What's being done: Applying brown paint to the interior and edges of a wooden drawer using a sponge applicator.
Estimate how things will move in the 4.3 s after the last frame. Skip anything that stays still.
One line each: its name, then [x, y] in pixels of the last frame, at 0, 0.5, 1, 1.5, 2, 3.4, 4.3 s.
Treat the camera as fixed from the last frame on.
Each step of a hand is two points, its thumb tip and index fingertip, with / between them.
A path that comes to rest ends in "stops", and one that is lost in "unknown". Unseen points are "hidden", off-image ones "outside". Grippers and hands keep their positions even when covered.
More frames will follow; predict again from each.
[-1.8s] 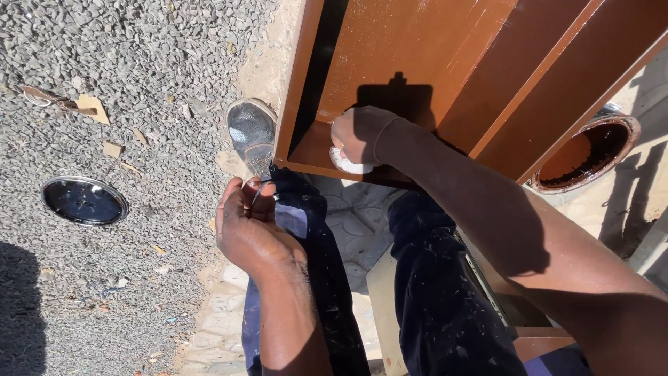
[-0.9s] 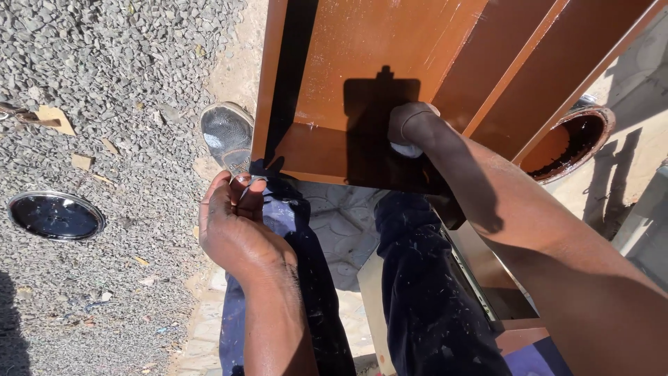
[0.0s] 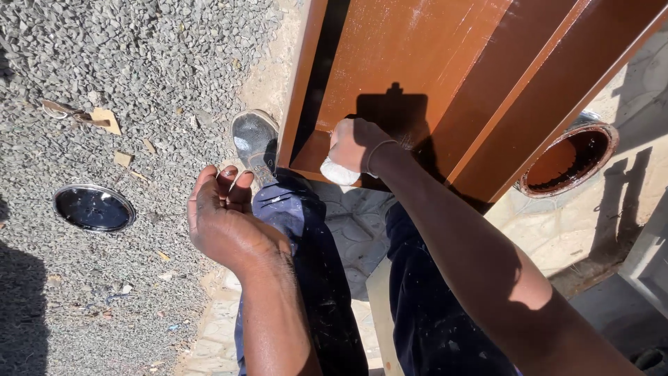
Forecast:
white sponge applicator: [339, 172] [375, 193] [330, 195] [400, 212] [416, 219] [422, 225] [323, 158]
left hand: [210, 182]/[208, 170] [219, 179]/[217, 166] [251, 164]/[249, 152] [276, 156]/[280, 146] [277, 154]/[278, 144] [243, 169]/[245, 160] [165, 183]/[166, 167]
right hand: [335, 153]/[333, 154] [376, 202]/[382, 191] [332, 202]/[343, 189] [412, 216]/[415, 208] [425, 222]/[426, 214] [436, 216]/[428, 208] [316, 160]/[315, 149]

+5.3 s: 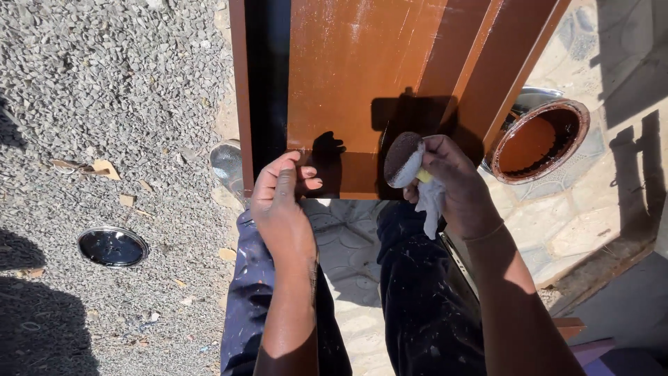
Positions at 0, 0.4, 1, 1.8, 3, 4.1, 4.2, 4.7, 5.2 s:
white sponge applicator: [408, 164] [557, 153] [506, 124] [513, 149] [518, 158] [434, 111] [442, 107] [507, 140] [507, 171]
left hand: [288, 166]/[298, 158] [511, 213]/[511, 199] [577, 224]/[531, 189] [553, 214]/[530, 194] [490, 204]/[485, 198] [329, 130]/[329, 115] [334, 129]/[336, 115] [343, 146]/[349, 136] [372, 200]/[376, 186]
right hand: [425, 159]/[413, 150] [567, 149]/[570, 151] [507, 128]/[506, 121] [522, 146]/[525, 145] [524, 148]/[526, 150] [458, 115]/[442, 90] [465, 109]/[447, 84] [522, 138]/[513, 120] [526, 174]/[525, 168]

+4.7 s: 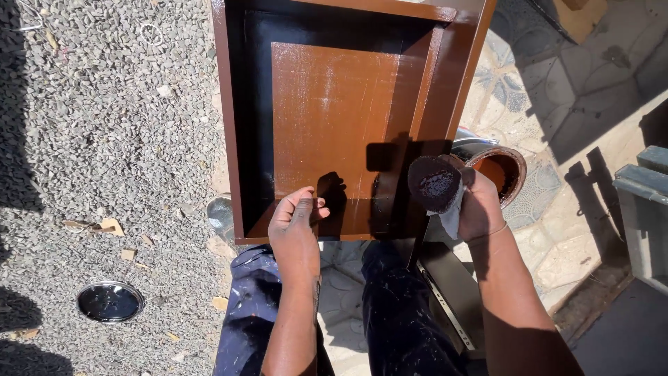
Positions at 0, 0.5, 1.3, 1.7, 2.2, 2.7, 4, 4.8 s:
white sponge applicator: [436, 185] [437, 210] [355, 216] [378, 220] [509, 194] [497, 175] outside outside
open can of brown paint: [493, 172] [493, 172] [493, 172] [493, 172] [493, 172] [472, 178] outside outside
left hand: [305, 197]/[311, 189] [331, 239]/[337, 228] [271, 247]/[279, 230] [316, 263]/[332, 252] [447, 221]/[435, 209] [469, 210]/[439, 188] outside [418, 115]/[414, 92]
right hand: [447, 183]/[438, 170] [451, 211]/[450, 207] [365, 211]/[355, 200] [387, 224]/[398, 228] [518, 217]/[511, 199] [505, 190]/[506, 175] outside outside

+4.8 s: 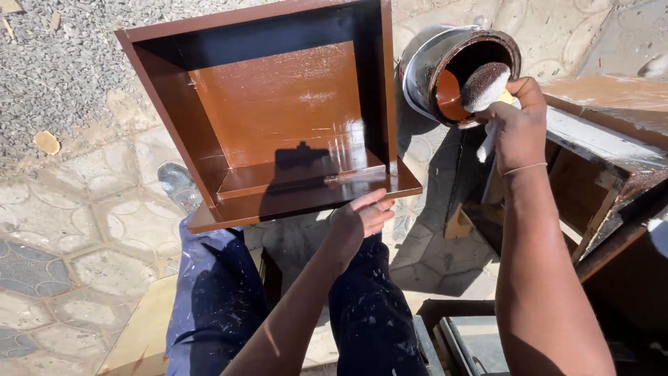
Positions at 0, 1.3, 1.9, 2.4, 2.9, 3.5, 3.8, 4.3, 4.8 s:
white sponge applicator: [486, 88] [255, 172] [249, 175] [244, 178] [242, 175] [322, 163] [360, 157] [250, 158] [239, 184]
left hand: [383, 205]/[386, 188] [235, 226]/[243, 222] [203, 213]/[213, 209] [185, 217]/[195, 210] [174, 218]/[186, 210] [179, 214]/[189, 207] [179, 213]/[189, 206] [166, 207]/[176, 199] [156, 205]/[168, 199]
right hand: [484, 110]/[499, 99] [247, 174]/[256, 168] [314, 150]/[322, 151] [237, 172]/[241, 170] [234, 169]/[239, 171] [283, 157]/[285, 156] [351, 146]/[358, 148] [250, 149]/[250, 151] [239, 171]/[238, 174]

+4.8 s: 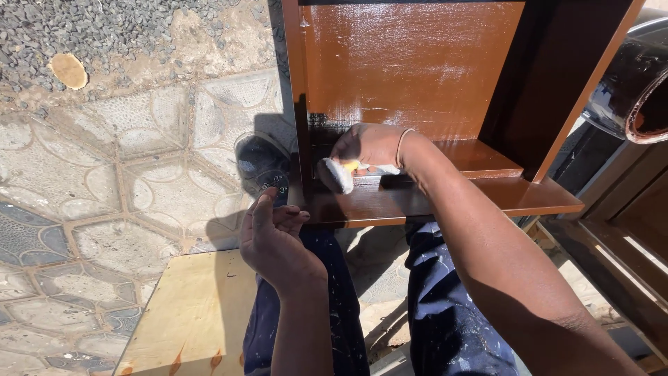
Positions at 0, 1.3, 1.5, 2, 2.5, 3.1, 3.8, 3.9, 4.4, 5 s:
white sponge applicator: [336, 175] [324, 175] [320, 172] [465, 173] [328, 154] [390, 176] [383, 202] [453, 201] [360, 201] [501, 199]
left hand: [267, 201]/[274, 191] [266, 222]/[273, 211] [258, 220]/[265, 207] [255, 213]/[264, 199] [263, 206]/[270, 193] [257, 209]/[264, 197] [256, 205]/[263, 189] [258, 205]/[264, 189] [242, 201]/[251, 187] [420, 162]/[431, 181]
right hand: [340, 158]/[334, 161] [322, 187]/[326, 159] [322, 171]/[327, 148] [453, 162]/[465, 150] [330, 138]/[330, 142] [391, 172]/[388, 161] [374, 195]/[377, 190] [425, 194]/[428, 186] [356, 188]/[364, 187] [500, 178]/[502, 179]

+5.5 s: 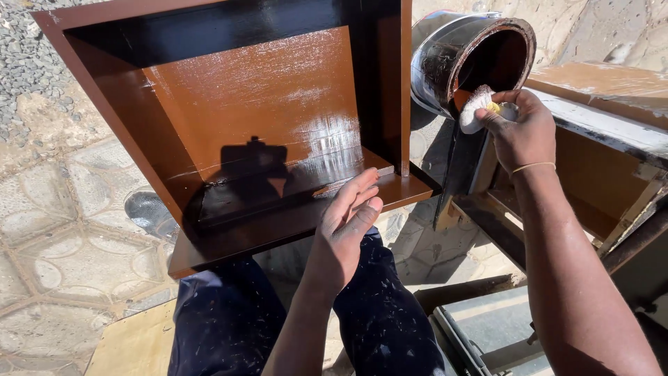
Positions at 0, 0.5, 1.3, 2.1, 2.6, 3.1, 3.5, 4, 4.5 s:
white sponge applicator: [477, 110] [464, 65] [468, 82] [473, 78] [468, 108] [467, 99] [467, 76] [461, 64] [468, 88]
left hand: [374, 202]/[374, 172] [415, 204]/[400, 172] [413, 191]/[410, 168] [389, 204]/[392, 179] [384, 212]/[390, 188] [380, 215]/[388, 190] [380, 212]/[384, 185] [384, 209]/[384, 186] [378, 209]/[380, 185]
right hand: [473, 112]/[489, 105] [466, 74]/[470, 52] [482, 80]/[477, 73] [486, 90]/[482, 80] [481, 95]/[482, 101] [481, 85]/[482, 93] [474, 71]/[477, 68] [467, 63]/[469, 51] [482, 84]/[490, 83]

